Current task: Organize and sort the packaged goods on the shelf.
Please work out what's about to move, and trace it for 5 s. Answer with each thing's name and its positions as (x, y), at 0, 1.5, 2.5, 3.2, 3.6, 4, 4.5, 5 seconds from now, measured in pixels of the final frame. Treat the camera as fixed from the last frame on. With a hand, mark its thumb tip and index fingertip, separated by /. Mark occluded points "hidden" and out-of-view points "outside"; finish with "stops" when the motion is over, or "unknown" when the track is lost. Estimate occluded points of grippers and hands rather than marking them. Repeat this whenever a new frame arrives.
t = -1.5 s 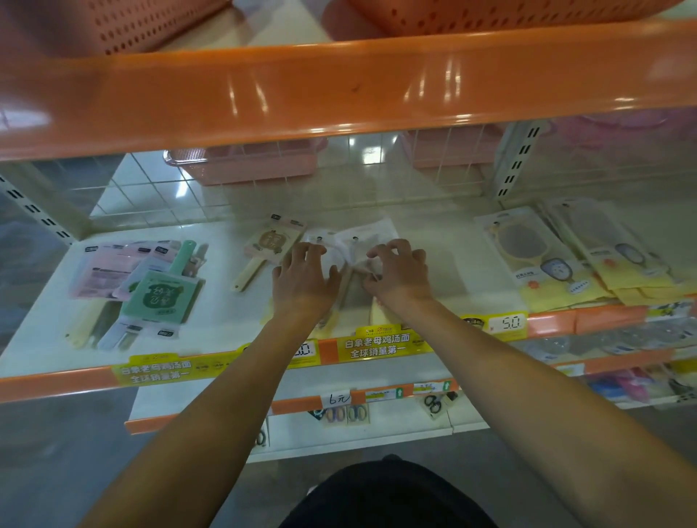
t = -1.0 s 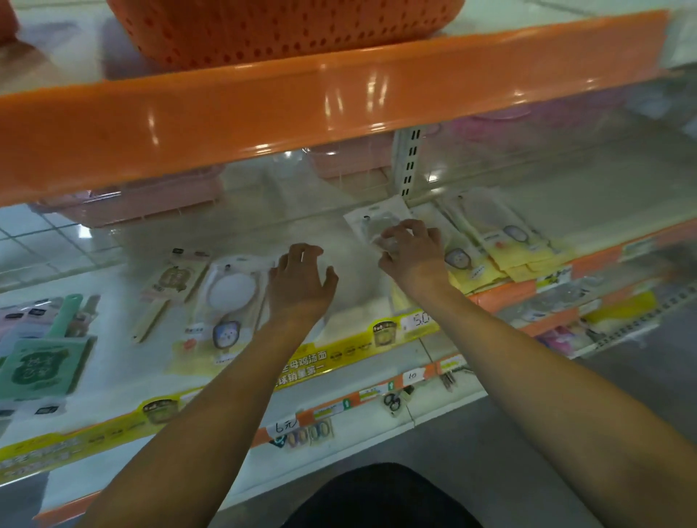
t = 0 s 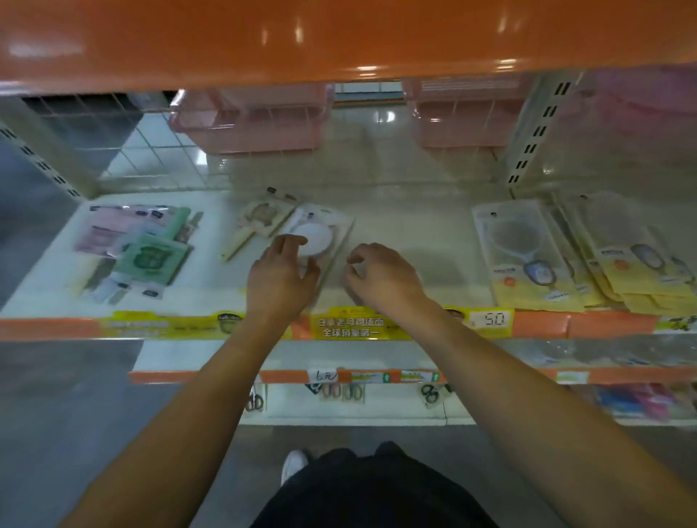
round mirror in white-yellow packet: (305, 261) (308, 264) (517, 248) (516, 238) stops
beige square hand mirror: (258, 220) (258, 220) (258, 220) (258, 220) (258, 220) (256, 222) (271, 248) (218, 222)
left hand: (311, 264)/(303, 246) (259, 266)/(257, 247) (407, 258)/(405, 240) (357, 257)/(352, 240) (257, 262)/(251, 247) (256, 245)/(252, 213) (270, 255)/(256, 237) (222, 239)/(199, 213)
right hand: (348, 266)/(350, 261) (288, 267)/(310, 242) (491, 257)/(520, 231) (407, 245)/(417, 228) (303, 258)/(309, 244) (269, 255)/(279, 241) (276, 259)/(288, 249) (262, 251)/(267, 233)

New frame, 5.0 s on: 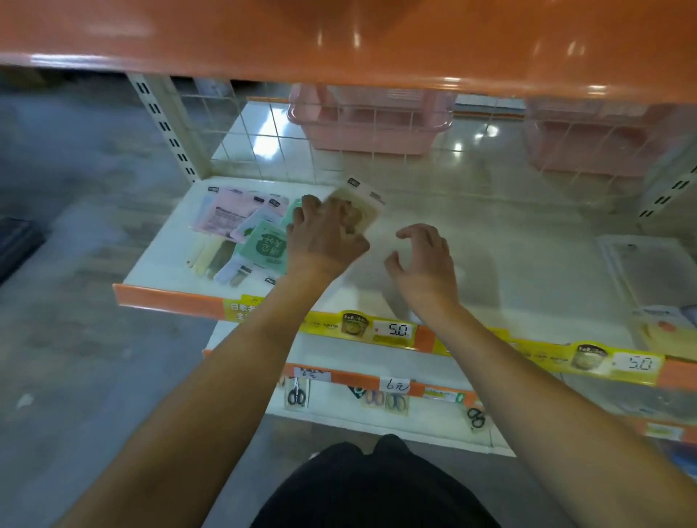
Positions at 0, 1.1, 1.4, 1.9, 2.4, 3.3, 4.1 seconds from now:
beige square hand mirror: (345, 220) (253, 231) (254, 229) (257, 230) (260, 229) (289, 211) (326, 239)
left hand: (360, 239)/(337, 210) (234, 242)/(223, 223) (231, 243)/(216, 226) (238, 237)/(229, 214) (252, 233)/(243, 216) (282, 217)/(281, 205) (325, 272)/(314, 228)
right hand: (394, 256)/(399, 239) (278, 257)/(289, 238) (255, 241)/(266, 220) (260, 239)/(270, 219) (274, 237)/(285, 220) (305, 226)/(312, 217) (359, 228)/(367, 216)

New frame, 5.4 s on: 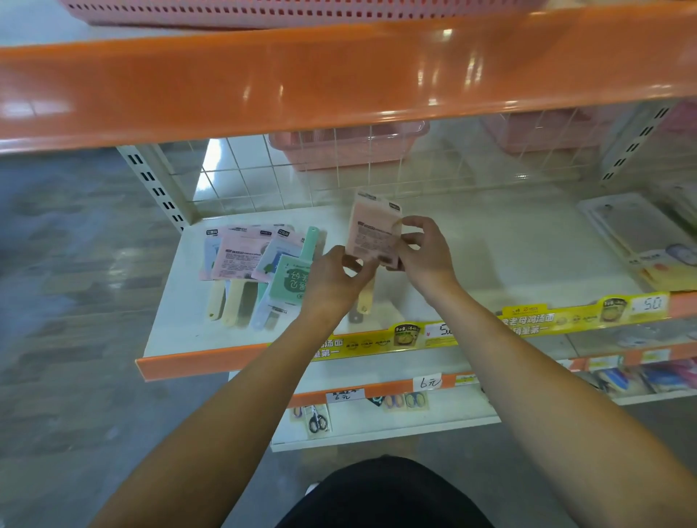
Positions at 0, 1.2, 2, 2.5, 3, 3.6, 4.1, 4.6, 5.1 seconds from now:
beige square hand mirror: (372, 240) (376, 237) (380, 245) (381, 249) (381, 252) (377, 259) stops
green square hand mirror: (294, 279) (294, 279) (294, 279) (294, 279) (294, 279) (297, 271) (283, 275) (259, 269) (289, 271)
left hand: (376, 256)/(359, 259) (379, 257)/(370, 252) (367, 263)/(364, 240) (369, 265)/(358, 241) (365, 266)/(358, 261) (321, 273)/(310, 259) (327, 291)/(285, 264) (296, 291)/(264, 262) (309, 298)/(299, 238)
right hand: (395, 237)/(404, 223) (395, 232)/(398, 219) (397, 249)/(398, 219) (397, 253)/(398, 230) (392, 274)/(388, 243) (360, 260)/(352, 239) (343, 259)/(335, 240) (331, 268)/(321, 251) (341, 256)/(325, 226)

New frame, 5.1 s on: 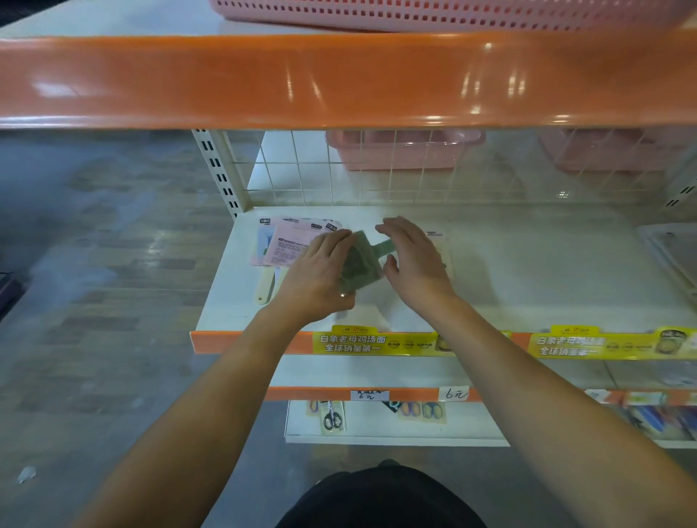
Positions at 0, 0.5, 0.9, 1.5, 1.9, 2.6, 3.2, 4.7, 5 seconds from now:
green square hand mirror: (360, 262) (379, 239) (390, 247) (388, 238) (374, 235) (392, 235) (379, 248) (393, 245) (391, 249)
left hand: (357, 293)/(353, 234) (360, 244)/(341, 225) (365, 248)/(359, 216) (383, 244)/(378, 237) (359, 225)/(362, 234) (380, 232)/(371, 222) (369, 225)/(356, 230) (371, 235)/(366, 220) (347, 250)/(346, 238)
right hand: (392, 256)/(380, 225) (384, 267)/(403, 251) (410, 247)/(410, 240) (403, 246)/(407, 239) (394, 248)/(397, 227) (400, 241)/(408, 227) (399, 250)/(404, 233) (371, 272)/(410, 238) (369, 268)/(407, 243)

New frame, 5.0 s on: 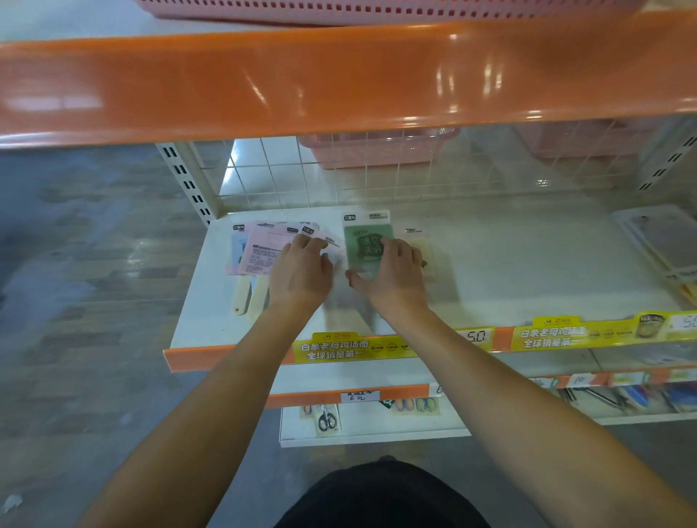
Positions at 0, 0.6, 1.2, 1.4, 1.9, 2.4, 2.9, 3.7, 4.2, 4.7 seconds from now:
green square hand mirror: (370, 249) (362, 255) (367, 258) (367, 258) (367, 258) (376, 261) stops
blue square hand mirror: (305, 250) (299, 248) (294, 244) (301, 245) (316, 249) (316, 252) (320, 257) (292, 270) (243, 284) (256, 289)
left hand: (323, 253)/(323, 241) (310, 250)/(310, 239) (321, 251)/(323, 241) (332, 248)/(331, 240) (343, 251)/(341, 242) (337, 253)/(335, 244) (338, 257)/(336, 247) (292, 265)/(289, 256) (266, 277)/(258, 266) (278, 277)/(272, 268)
right hand: (348, 271)/(385, 242) (339, 273)/(376, 245) (383, 261)/(396, 235) (400, 276)/(403, 247) (419, 275)/(417, 248) (373, 284)/(380, 260) (381, 287)/(395, 256) (338, 275)/(349, 251) (306, 279)/(321, 257) (325, 285)/(340, 267)

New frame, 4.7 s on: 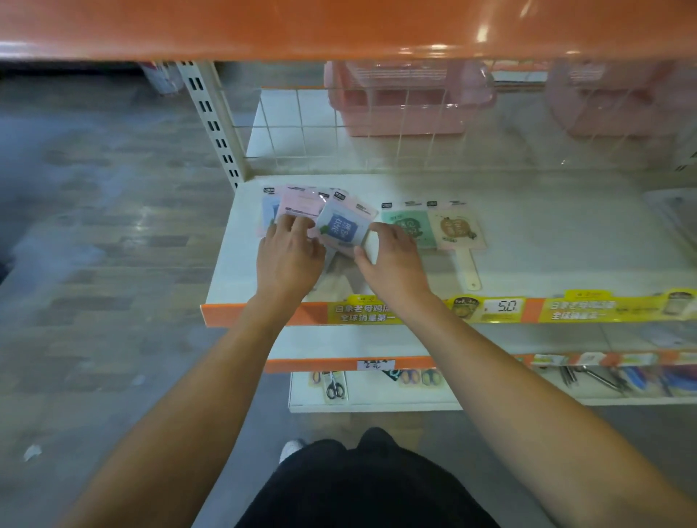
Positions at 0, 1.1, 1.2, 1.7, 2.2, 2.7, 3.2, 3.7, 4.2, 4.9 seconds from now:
blue square hand mirror: (341, 229) (328, 217) (332, 218) (338, 215) (338, 209) (344, 210) (350, 210) (356, 218) (362, 227) (360, 231)
left hand: (314, 239)/(307, 230) (293, 206)/(297, 221) (300, 203)/(304, 226) (304, 203)/(307, 221) (322, 212)/(319, 206) (319, 212)/(317, 201) (312, 212)/(321, 204) (298, 216)/(305, 202) (302, 222)/(301, 202) (300, 222)/(299, 204)
right hand: (361, 249)/(374, 233) (306, 241)/(347, 193) (306, 243)/(353, 191) (349, 220)/(353, 208) (347, 213)/(356, 198) (332, 225)/(352, 194) (326, 235)/(357, 200) (335, 237)/(368, 207) (341, 241)/(367, 219) (340, 243)/(355, 225)

